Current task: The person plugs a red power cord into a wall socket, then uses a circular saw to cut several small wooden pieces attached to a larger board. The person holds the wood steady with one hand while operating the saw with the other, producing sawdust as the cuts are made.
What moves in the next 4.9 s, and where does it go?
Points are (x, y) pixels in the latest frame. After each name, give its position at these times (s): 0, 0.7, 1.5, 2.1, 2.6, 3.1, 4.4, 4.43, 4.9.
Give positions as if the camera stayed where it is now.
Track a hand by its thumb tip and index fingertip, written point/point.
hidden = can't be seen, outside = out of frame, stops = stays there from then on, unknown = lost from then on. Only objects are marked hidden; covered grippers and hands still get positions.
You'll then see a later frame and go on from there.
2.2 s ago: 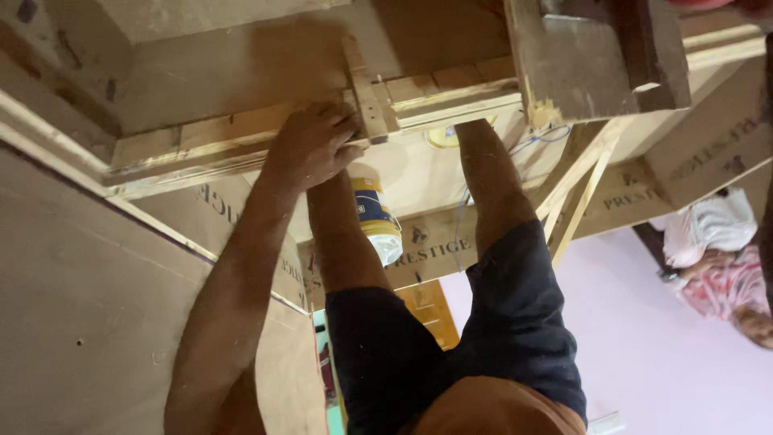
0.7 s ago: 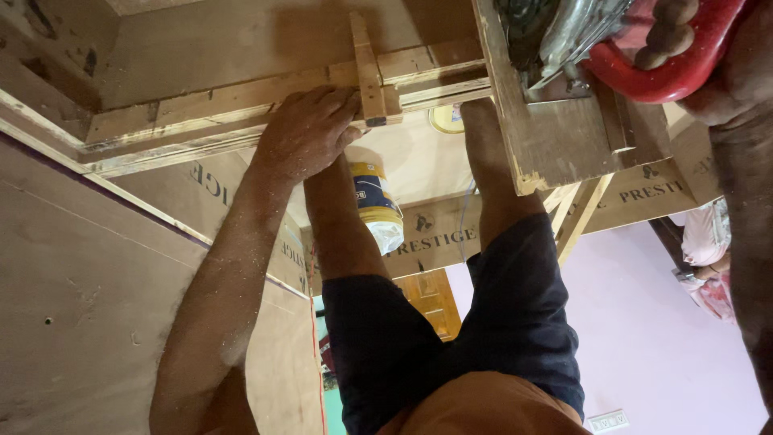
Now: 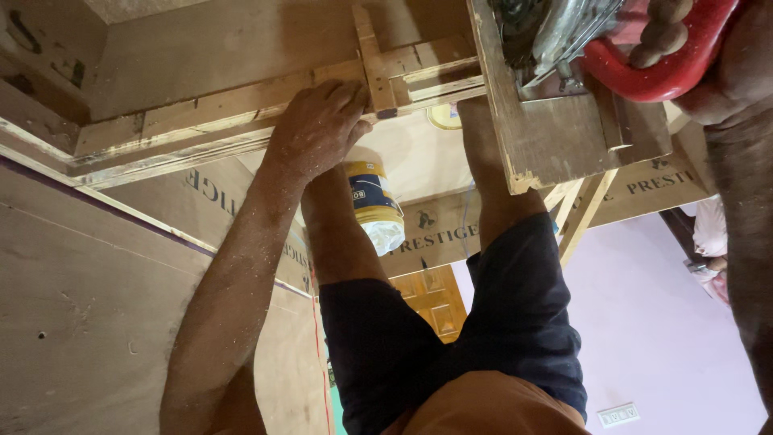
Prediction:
circular saw with red handle and plywood base: (586, 51) (571, 48) (539, 59) (509, 71) (500, 68) (491, 54) (458, 12) (459, 10) outside
T-shaped wooden saw guide: (379, 80) (378, 80) (381, 76) (394, 71) (399, 70) (398, 71) (399, 70) (399, 70) (391, 67)
left hand: (369, 131)/(364, 91) (369, 131)/(362, 93) (374, 126)/(368, 97) (389, 126)/(382, 93) (395, 128)/(389, 92) (395, 129)/(388, 95) (394, 131)/(388, 97) (395, 130)/(388, 97) (390, 123)/(383, 92)
right hand: outside/(678, 21) outside/(662, 24) outside/(592, 3) outside outside outside outside outside outside

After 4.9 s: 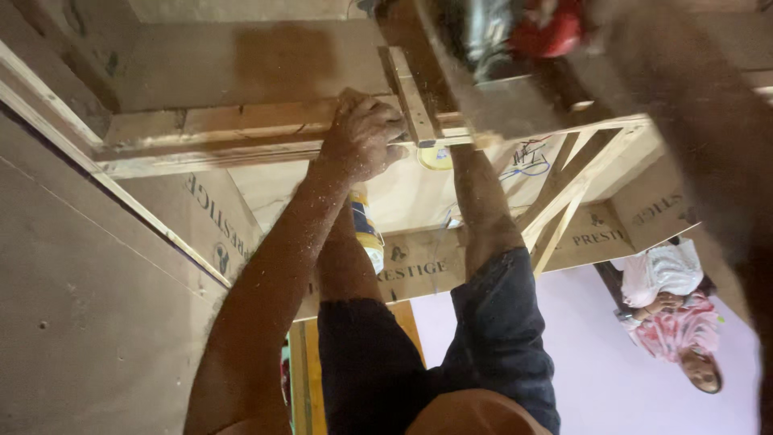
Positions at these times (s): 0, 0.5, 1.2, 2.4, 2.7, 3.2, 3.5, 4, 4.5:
circular saw with red handle and plywood base: (507, 36) (683, 102) (697, 200) (746, 324) (752, 300) (735, 250) (722, 241) (712, 227) (725, 208)
T-shaped wooden saw guide: (413, 109) (387, 112) (341, 120) (466, 178) (653, 133) (573, 146) (700, 73) (592, 83) (600, 100)
left hand: (405, 155)/(402, 128) (364, 157)/(366, 130) (319, 161)/(319, 125) (477, 199)/(452, 180) (625, 152)/(624, 126) (562, 169)/(559, 141) (668, 128)/(660, 101) (563, 112)/(579, 83) (570, 132)/(584, 110)
right hand: outside outside outside/(763, 210) outside outside outside/(769, 269) (772, 278)/(755, 261) outside/(740, 256) outside/(763, 229)

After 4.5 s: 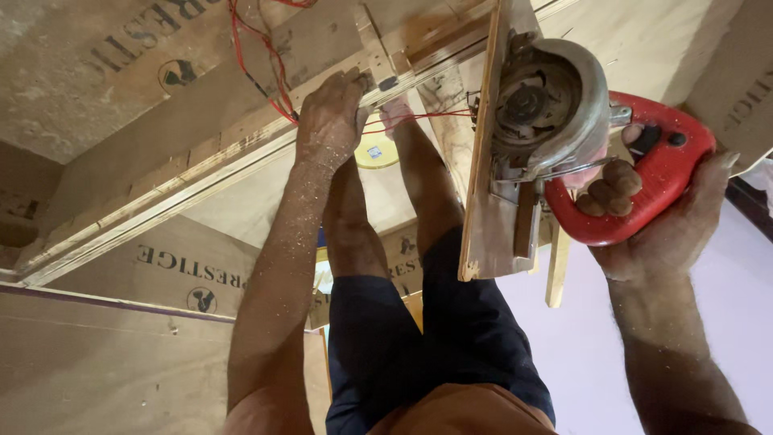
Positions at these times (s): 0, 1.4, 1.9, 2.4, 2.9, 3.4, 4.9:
circular saw with red handle and plywood base: (574, 135) (569, 116) (576, 77) (698, 113) (667, 392) (602, 243) (504, 24)
T-shaped wooden saw guide: (379, 60) (386, 63) (393, 58) (399, 48) (387, 48) (370, 45) (406, 49)
left hand: (367, 110)/(362, 82) (375, 113)/(368, 86) (385, 110)/(377, 79) (392, 100)/(383, 69) (376, 100)/(370, 70) (358, 99)/(353, 68) (398, 103)/(394, 73)
right hand: (739, 165)/(635, 150) (757, 127)/(645, 133) outside/(647, 30) outside/(767, 131) (722, 385)/(684, 369) (678, 279)/(639, 241) outside

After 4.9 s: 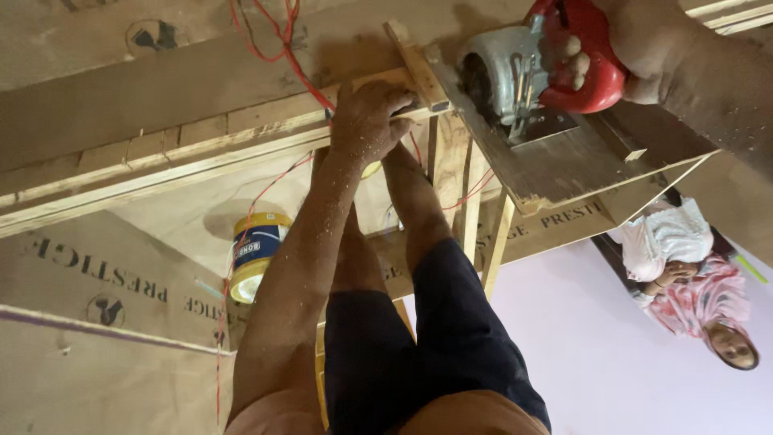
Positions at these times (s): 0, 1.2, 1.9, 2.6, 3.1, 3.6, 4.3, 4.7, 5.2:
circular saw with red handle and plywood base: (531, 82) (525, 78) (518, 73) (509, 62) (501, 48) (487, 36) outside (701, 70) (695, 157)
T-shaped wooden saw guide: (424, 79) (428, 78) (425, 78) (426, 80) (426, 80) (426, 81) (422, 78) (410, 75) (379, 82)
left hand: (406, 124)/(408, 97) (412, 127)/(413, 103) (410, 130)/(410, 104) (412, 129)/(412, 104) (413, 128)/(414, 106) (412, 133)/(411, 107) (408, 127)/(405, 101) (394, 121)/(394, 97) (359, 125)/(358, 95)
right hand: outside/(552, 28) outside/(543, 26) outside/(542, 25) outside/(525, 4) outside outside outside outside outside/(760, 166)

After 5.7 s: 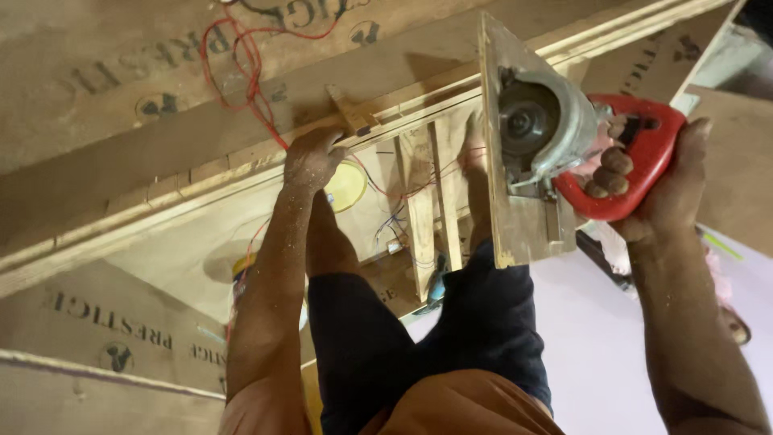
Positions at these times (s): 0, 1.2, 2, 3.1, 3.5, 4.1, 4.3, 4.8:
circular saw with red handle and plywood base: (568, 143) (578, 110) (567, 105) (551, 102) (544, 102) (540, 96) (540, 92) (531, 94)
T-shaped wooden saw guide: (354, 117) (399, 105) stops
left hand: (344, 150)/(340, 130) (392, 142)/(387, 122) (388, 146)/(387, 125) (385, 151)/(385, 128) (385, 152)/(387, 128) stops
right hand: (709, 136)/(615, 136) (693, 96)/(607, 114) (680, 86)/(598, 107) (658, 75)/(580, 101) (647, 71)/(572, 98) (641, 63)/(568, 97) (638, 59)/(568, 95) (622, 53)/(560, 90)

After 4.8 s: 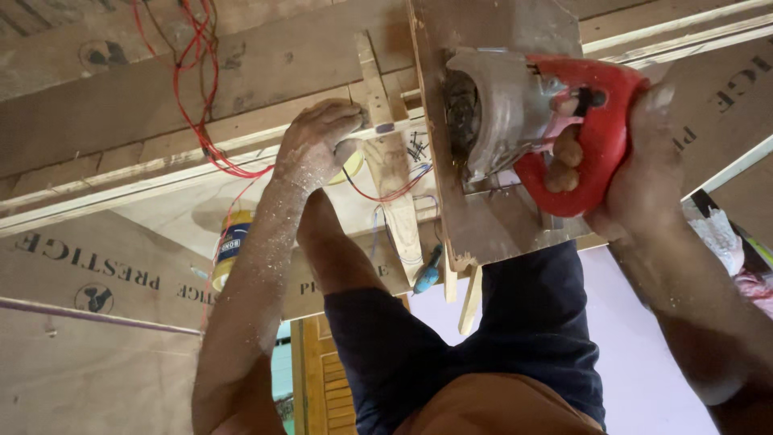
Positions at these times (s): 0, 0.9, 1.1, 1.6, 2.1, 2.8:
circular saw with red handle and plywood base: (525, 121) (494, 86) (487, 84) (485, 68) (483, 52) (473, 31)
T-shaped wooden saw guide: (377, 97) (398, 85) stops
left hand: (355, 147)/(358, 122) (383, 135)/(386, 114) stops
right hand: (677, 91)/(573, 121) outside/(518, 27) outside/(513, 27) outside/(506, 9) outside outside

